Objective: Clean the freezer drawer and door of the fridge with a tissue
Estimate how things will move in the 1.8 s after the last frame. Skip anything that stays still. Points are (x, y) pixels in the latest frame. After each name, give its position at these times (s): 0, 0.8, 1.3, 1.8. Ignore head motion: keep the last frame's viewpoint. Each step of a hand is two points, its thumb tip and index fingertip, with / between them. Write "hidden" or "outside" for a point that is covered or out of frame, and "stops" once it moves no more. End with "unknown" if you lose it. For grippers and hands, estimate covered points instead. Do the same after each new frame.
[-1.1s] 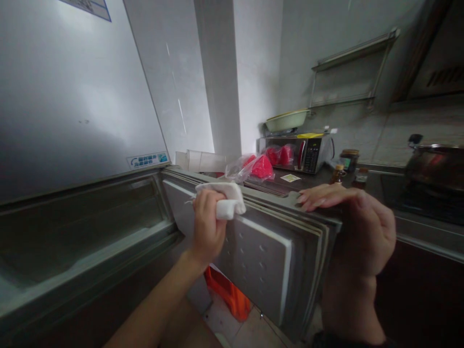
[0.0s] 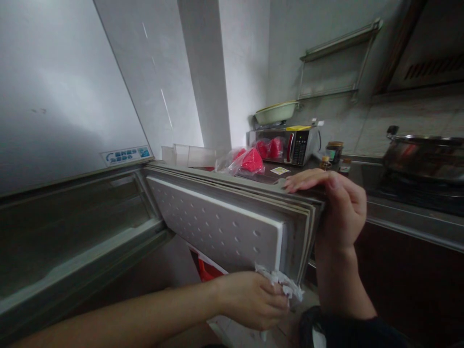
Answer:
white tissue: (283, 284) (289, 266) (283, 280) (296, 230)
left hand: (278, 310)/(272, 314) (296, 291)/(291, 289) (288, 302)/(284, 303) (302, 259)/(297, 257)

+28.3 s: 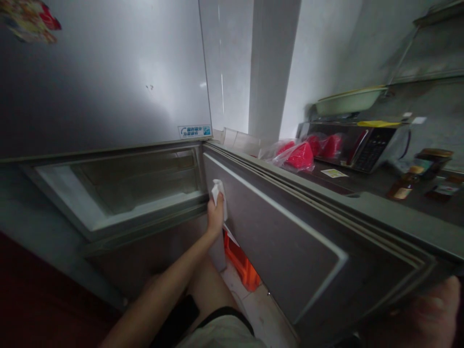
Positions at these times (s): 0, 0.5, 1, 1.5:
white tissue: (219, 196) (306, 311) (235, 208) (206, 188)
left hand: (221, 192)/(224, 194) (314, 313)/(305, 319) (234, 207)/(237, 204) (206, 181)/(208, 182)
right hand: (423, 298)/(386, 254) (423, 293)/(398, 258) (416, 292)/(403, 249) (423, 292)/(401, 255)

